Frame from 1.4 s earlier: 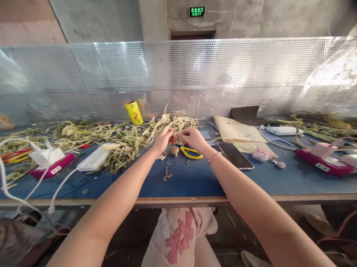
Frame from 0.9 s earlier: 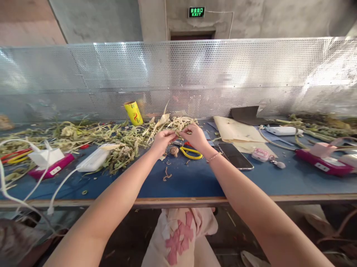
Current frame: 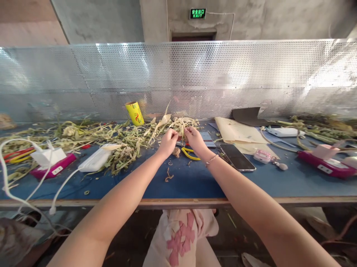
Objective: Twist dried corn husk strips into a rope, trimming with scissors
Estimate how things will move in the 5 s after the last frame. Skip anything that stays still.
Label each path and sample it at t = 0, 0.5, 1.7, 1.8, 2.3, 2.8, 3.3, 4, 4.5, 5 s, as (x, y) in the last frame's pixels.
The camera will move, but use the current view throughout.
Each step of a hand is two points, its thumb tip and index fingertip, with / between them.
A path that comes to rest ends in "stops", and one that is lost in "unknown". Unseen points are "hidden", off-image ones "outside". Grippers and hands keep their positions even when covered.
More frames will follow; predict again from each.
left hand: (178, 135)/(177, 137) (173, 132)/(172, 135) (177, 130)/(176, 131) (176, 129)/(175, 131) (176, 125)/(173, 131) (176, 127)/(173, 133) (176, 130)/(175, 134) (171, 128)/(170, 133) (169, 126)/(169, 131) (172, 125)/(171, 131)
right hand: (184, 129)/(184, 133) (182, 130)/(182, 135) (187, 126)/(188, 131) (186, 126)/(188, 131) (188, 123)/(190, 129) (182, 126)/(186, 133) (179, 133)/(183, 137) (178, 133)/(183, 138) (181, 130)/(184, 134) (182, 129)/(185, 134)

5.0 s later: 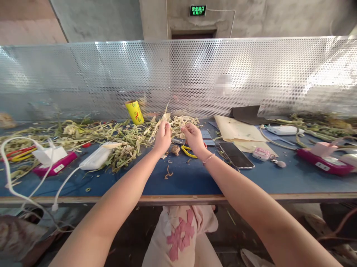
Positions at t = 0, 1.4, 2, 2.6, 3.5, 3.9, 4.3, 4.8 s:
dried corn husk strip: (177, 128) (184, 133) (182, 133) (183, 134) (176, 131) (177, 131) (177, 129) (180, 129)
left hand: (171, 123)/(170, 129) (188, 135)/(186, 139) (183, 131)/(180, 139) (184, 135)/(181, 135) (173, 125)/(172, 133) unknown

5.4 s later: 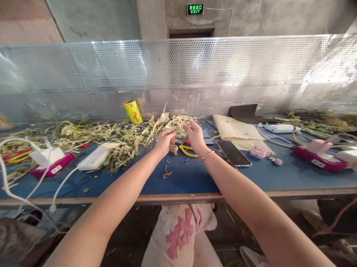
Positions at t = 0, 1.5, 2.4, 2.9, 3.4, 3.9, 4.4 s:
right hand: (183, 125)/(188, 129) (183, 126)/(189, 134) (182, 124)/(179, 130) (178, 135)/(178, 135) (176, 137)/(175, 138) (180, 139)/(177, 139) (176, 135)/(175, 138)

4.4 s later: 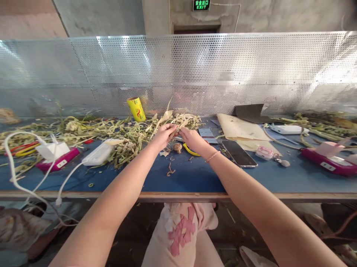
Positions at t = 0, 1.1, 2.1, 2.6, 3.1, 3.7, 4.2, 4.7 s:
dried corn husk strip: (178, 131) (179, 128) (180, 130) (181, 128) (186, 129) (182, 128) (179, 128) (181, 126)
right hand: (180, 133)/(179, 136) (186, 130)/(183, 132) (183, 130)/(186, 136) (184, 124)/(184, 129) (188, 123)/(188, 129) (185, 126)/(183, 130) (182, 126)/(180, 130) (185, 122)/(182, 126)

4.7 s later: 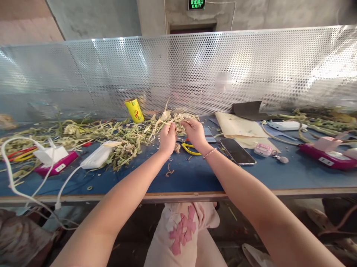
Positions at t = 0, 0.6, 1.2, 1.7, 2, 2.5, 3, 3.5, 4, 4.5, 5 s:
right hand: (182, 122)/(180, 126) (184, 122)/(188, 130) (183, 123)/(185, 127) (178, 128)/(180, 125) (178, 132)/(178, 126) (185, 127)/(186, 124) (185, 129)/(185, 127) (183, 128)/(185, 125) (182, 134)/(180, 120) (181, 134)/(178, 132) (179, 128)/(182, 132)

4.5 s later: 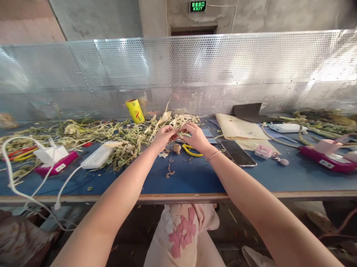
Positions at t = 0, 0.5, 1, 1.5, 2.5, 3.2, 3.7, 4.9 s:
left hand: (180, 129)/(174, 133) (179, 133)/(175, 135) (177, 133)/(177, 133) (172, 123)/(175, 125) (176, 132)/(175, 133) (178, 131)/(176, 134) (183, 135)/(175, 142) (179, 135)/(174, 139)
right hand: (181, 135)/(178, 133) (180, 129)/(183, 133) (178, 132)/(181, 131) (181, 130)/(180, 128) (179, 130)/(179, 131) (180, 128)/(182, 129) (180, 129)/(186, 133) (180, 129)/(177, 131)

